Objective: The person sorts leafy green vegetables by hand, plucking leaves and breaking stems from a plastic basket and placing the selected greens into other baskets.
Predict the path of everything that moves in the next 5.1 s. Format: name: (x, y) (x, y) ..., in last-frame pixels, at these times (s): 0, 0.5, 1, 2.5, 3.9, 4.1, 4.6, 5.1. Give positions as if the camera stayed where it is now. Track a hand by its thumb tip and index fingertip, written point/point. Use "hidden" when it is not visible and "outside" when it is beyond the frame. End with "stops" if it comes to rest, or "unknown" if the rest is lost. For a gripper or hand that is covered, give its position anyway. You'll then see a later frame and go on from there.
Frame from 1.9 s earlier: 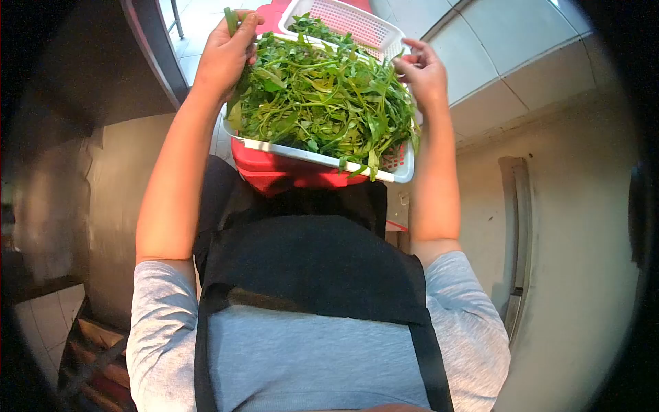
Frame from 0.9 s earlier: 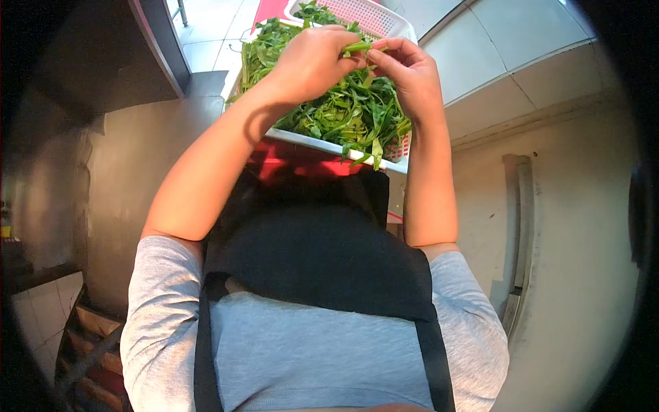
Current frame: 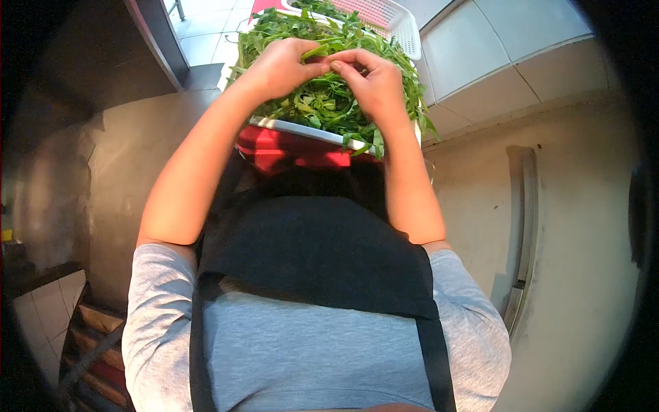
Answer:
bunch of leafy green stems: (307, 60) (261, 80) (246, 76) (264, 102) (259, 101) (258, 102) (277, 101) (289, 90)
large pile of leafy greens: (324, 91) (324, 91) (324, 91) (324, 70) (353, 59) (338, 75) (355, 85) (355, 85)
leafy green sprig: hidden (392, 119) (429, 9) hidden hidden hidden hidden hidden
left hand: (326, 67)/(318, 61) (275, 27)/(283, 28) (256, 22)/(266, 22) (275, 66)/(279, 67) (262, 62)/(265, 62) (263, 65)/(267, 66) (287, 61)/(288, 59) (318, 54)/(322, 43)
right hand: (339, 64)/(338, 55) (397, 126)/(392, 120) (415, 13)/outside (355, 125)/(332, 100) (427, 28)/(412, 25) (386, 72)/(387, 64) (398, 58)/(400, 55) (404, 11)/(401, 5)

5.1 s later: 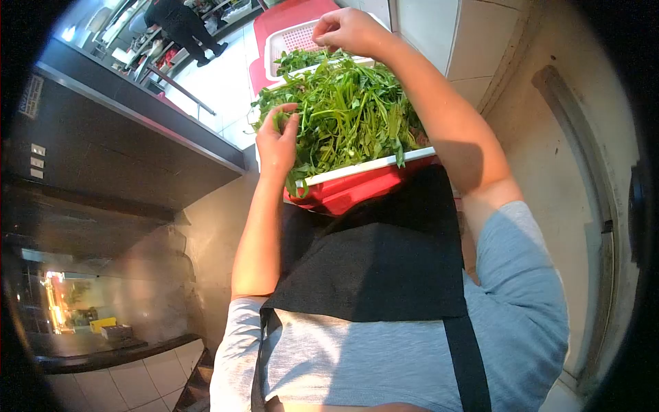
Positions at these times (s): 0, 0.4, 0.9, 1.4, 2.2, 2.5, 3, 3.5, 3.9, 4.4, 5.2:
bunch of leafy green stems: (292, 154) (299, 181) (298, 190) (293, 187) (228, 166) (224, 168) (241, 189) (244, 190) (240, 192) (238, 191) (262, 148)
long leafy green stem: hidden (359, 136) (325, 85) (304, 39) (330, 40) (356, 51) hidden hidden hidden hidden hidden
long leafy green stem: hidden hidden hidden hidden (361, 125) (361, 125) (365, 120) (318, 42) (309, 45) (303, 58) (278, 109)
left hand: (295, 117)/(293, 107) (313, 167)/(308, 152) (301, 167)/(295, 157) (293, 164)/(289, 155) (215, 130)/(212, 119) (208, 134)/(207, 124) (228, 157)/(227, 149) (232, 160)/(230, 150) (226, 158)/(226, 151) (225, 156)/(223, 148) (267, 110)/(267, 101)
right hand: (320, 44)/(316, 40) (369, 146)/(348, 132) (301, 45)/(304, 41) outside (400, 10)/(389, 9) (423, 5)/(416, 6) (390, 84)/(380, 76) (386, 26)/(387, 20) (381, 30)/(377, 22) (376, 37)/(373, 33) (323, 83)/(326, 76)

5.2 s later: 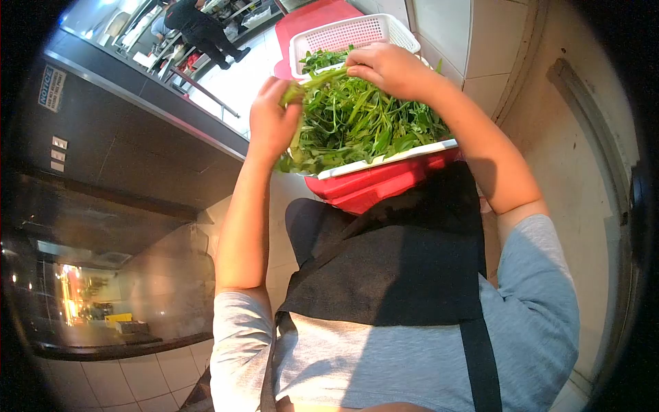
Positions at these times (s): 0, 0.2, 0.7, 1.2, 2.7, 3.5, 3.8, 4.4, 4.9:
bunch of leafy green stems: (292, 132) (290, 126) (240, 139) (240, 150) (282, 148) (310, 140) (317, 137) (299, 126) (315, 119)
long leafy green stem: (314, 82) (292, 85) (376, 26) hidden hidden hidden hidden hidden hidden
left hand: (298, 96)/(298, 88) (272, 82)/(277, 81) (201, 118)/(207, 116) (216, 115)/(221, 111) (285, 83)/(290, 80) (329, 104)/(322, 101) (345, 107)/(334, 98) (306, 82)/(302, 80) (335, 72)/(332, 74)
right hand: (351, 72)/(353, 66) (335, 82)/(341, 76) (426, 40)/(428, 38) (441, 78)/(430, 54) (353, 46)/(352, 41) (373, 76)/(379, 70) (344, 62)/(344, 62) (376, 44)/(369, 43) (345, 81)/(339, 81)

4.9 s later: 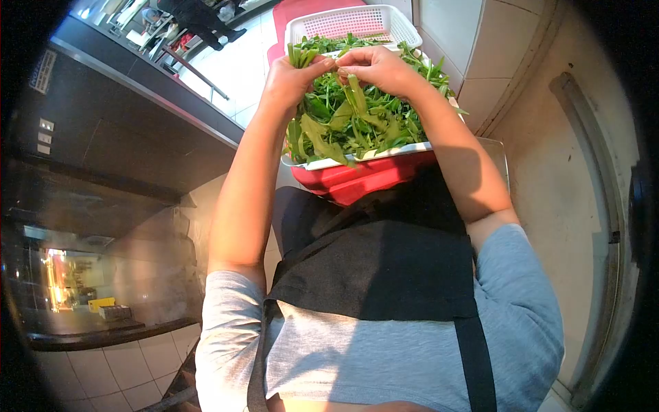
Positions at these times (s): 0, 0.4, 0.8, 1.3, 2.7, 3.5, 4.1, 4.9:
bunch of leafy green stems: (307, 108) (307, 115) (292, 126) (222, 130) (244, 130) (274, 135) (274, 139) (258, 146)
left hand: (333, 61)/(328, 62) (329, 75)/(321, 71) (300, 83)/(302, 82) (179, 108)/(184, 104) (215, 108)/(222, 101) (256, 106)/(264, 104) (249, 116)/(256, 115) (227, 124)/(235, 123)
right hand: (341, 70)/(335, 70) (348, 69)/(347, 67) (355, 105)/(342, 91) (398, 95)/(394, 91) (364, 12)/(367, 13) (365, 78)/(358, 68) (367, 72)/(364, 66) (370, 34)/(364, 35)

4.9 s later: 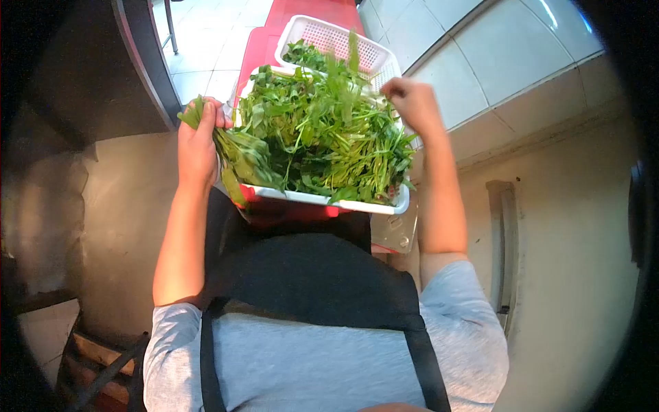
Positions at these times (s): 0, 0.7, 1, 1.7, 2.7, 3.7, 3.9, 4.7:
bunch of leafy green stems: (233, 149) (271, 84) (315, 88) (322, 98) (310, 60) (329, 58) stops
small bunch of leafy green stems: hidden hidden hidden hidden hidden (355, 129) (360, 125) (388, 125)
left hand: (211, 104)/(219, 107) (315, 40)/(315, 30) (366, 57)/(366, 48) (339, 46)/(343, 60) (287, 155)/(276, 113) (284, 155)/(278, 120) (283, 155)/(275, 121) (291, 176)/(297, 146)
right hand: (394, 93)/(388, 90) (405, 86)/(403, 81) (407, 85)/(405, 76) (362, 74)/(371, 60) (303, 61)/(314, 61) (371, 142)/(373, 128) (386, 128)/(388, 123) (411, 121)/(411, 120)

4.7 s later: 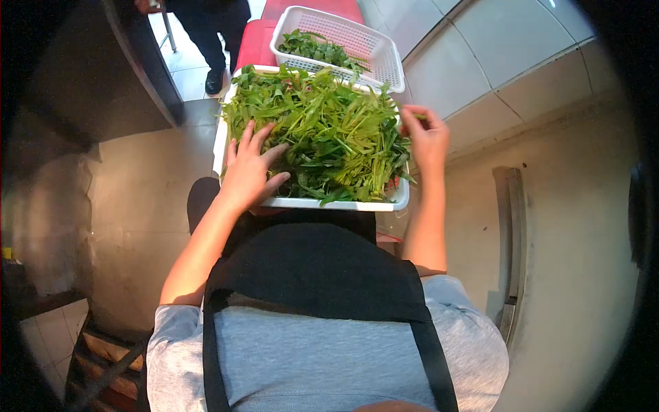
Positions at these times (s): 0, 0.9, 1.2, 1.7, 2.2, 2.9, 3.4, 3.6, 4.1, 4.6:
small bunch of leafy green stems: (379, 118) (384, 103) (313, 119) (270, 159) (249, 153) (288, 135) (267, 90) (292, 104) (349, 110) (314, 118)
thick leafy green stem: hidden hidden hidden (342, 121) (344, 79) (381, 98) (407, 116) (390, 121) (373, 124) (336, 117)
left hand: (281, 176)/(285, 146) (287, 149)/(289, 120) (329, 120)/(333, 92) (267, 129)/(269, 114) (256, 119)/(262, 108) (327, 125)/(320, 109) (303, 95)/(296, 63) (330, 95)/(332, 77) (369, 113)/(366, 104) (344, 95)/(341, 92)
right hand: (403, 113)/(404, 111) (429, 99)/(431, 89) (357, 106)/(364, 87) (356, 119)/(361, 114) (392, 64)/(389, 56) (442, 80)/(443, 76) (465, 100)/(466, 99) (422, 95)/(422, 90) (397, 97)/(396, 90) (362, 113)/(367, 111)

